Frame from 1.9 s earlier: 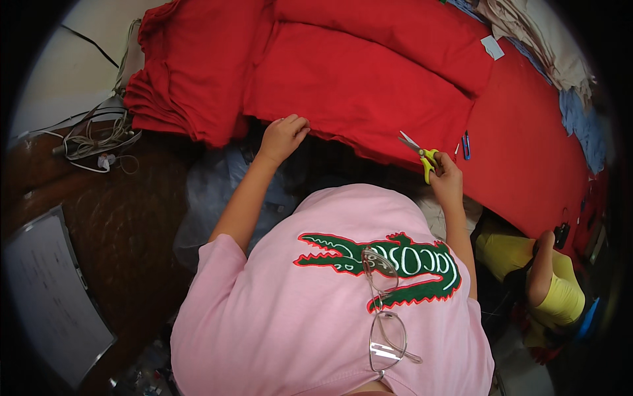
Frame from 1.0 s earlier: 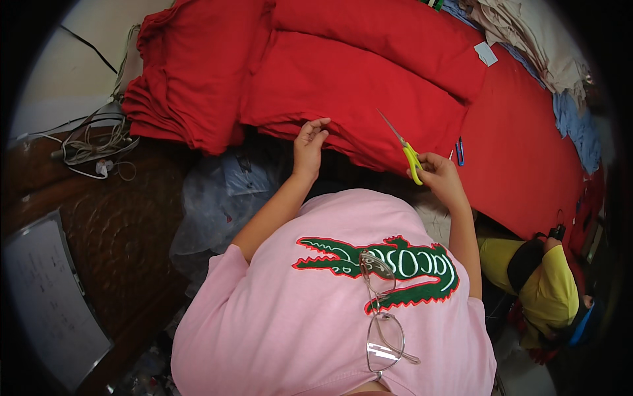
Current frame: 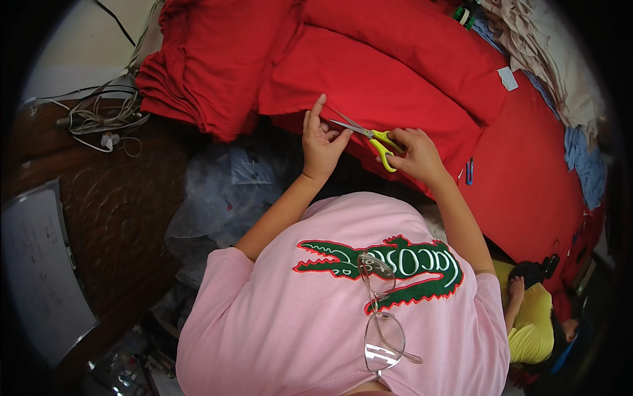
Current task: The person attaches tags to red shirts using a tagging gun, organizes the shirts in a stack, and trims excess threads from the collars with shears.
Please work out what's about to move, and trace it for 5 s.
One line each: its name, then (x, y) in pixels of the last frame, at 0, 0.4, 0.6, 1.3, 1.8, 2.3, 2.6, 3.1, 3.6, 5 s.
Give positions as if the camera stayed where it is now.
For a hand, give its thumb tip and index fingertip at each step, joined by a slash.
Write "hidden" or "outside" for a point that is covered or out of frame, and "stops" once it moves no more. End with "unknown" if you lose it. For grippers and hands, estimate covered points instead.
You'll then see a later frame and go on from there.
yellow-handled scissors: (371, 136) (371, 133) (365, 131) (350, 121) (359, 112) (435, 155) (466, 181) (544, 132) (461, 193) (401, 144)
red shirt: (374, 94) (375, 94) (374, 93) (377, 93) (374, 93) (373, 100) (372, 109) (400, 44) (411, 43) (411, 43)
left hand: (349, 132)/(324, 95) (344, 126)/(322, 93) (333, 122)/(309, 91) (324, 113)/(294, 85) (328, 116)/(301, 89) (280, 112)/(270, 110) (255, 102)/(252, 96) outside (266, 105)/(267, 98) (344, 143)/(347, 141)
right hand: (382, 158)/(393, 140) (384, 154)/(391, 145) (378, 152)/(385, 140) (363, 141)/(371, 132) (365, 135)/(375, 127) (437, 176)/(446, 166) (455, 189)/(466, 186) (535, 128)/(539, 128) (448, 201)/(458, 205) (408, 163)/(412, 154)

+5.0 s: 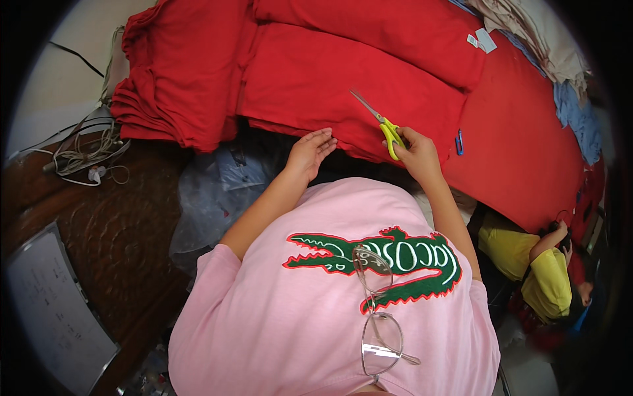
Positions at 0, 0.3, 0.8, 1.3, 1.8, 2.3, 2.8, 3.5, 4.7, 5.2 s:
yellow-handled scissors: (384, 124) (386, 130) (385, 130) (385, 131) (371, 124) (363, 120) (349, 118) (347, 112) (335, 109) (335, 110)
red shirt: (353, 89) (353, 89) (349, 85) (338, 83) (341, 80) (339, 78) (386, 86) (337, 77) (321, 73) (320, 74)
left hand: (325, 132)/(329, 130) (326, 134)/(328, 131) (352, 134)/(348, 123) (349, 121)/(333, 96) (349, 123)/(321, 89) (330, 113)/(304, 86) (326, 112)/(298, 84) (324, 112)/(292, 82) (306, 107)/(275, 80) (296, 103)/(272, 80)
right hand: (393, 143)/(397, 133) (395, 148)/(399, 140) (389, 151)/(394, 144) (396, 150)/(402, 134) (386, 143)/(392, 131) (375, 142)/(381, 128) (367, 138)/(370, 132) (360, 134)/(367, 123) (347, 130)/(356, 118) (346, 129)/(355, 120)

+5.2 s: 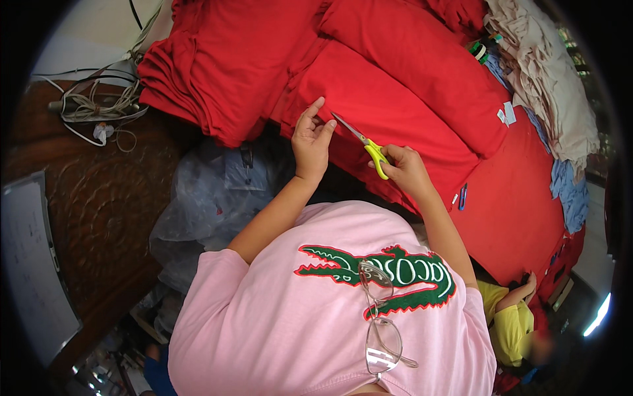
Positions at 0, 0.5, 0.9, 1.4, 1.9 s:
yellow-handled scissors: (368, 145) (358, 135) (354, 130) (353, 128) (347, 120)
left hand: (336, 128)/(320, 98) (339, 128)/(315, 93) (333, 121)/(308, 87) (324, 114)/(304, 86) (332, 116)/(304, 79)
right hand: (374, 165)/(383, 159) (366, 157)/(373, 152) (361, 152)/(369, 145) (361, 148)/(366, 144) (353, 140)/(364, 136)

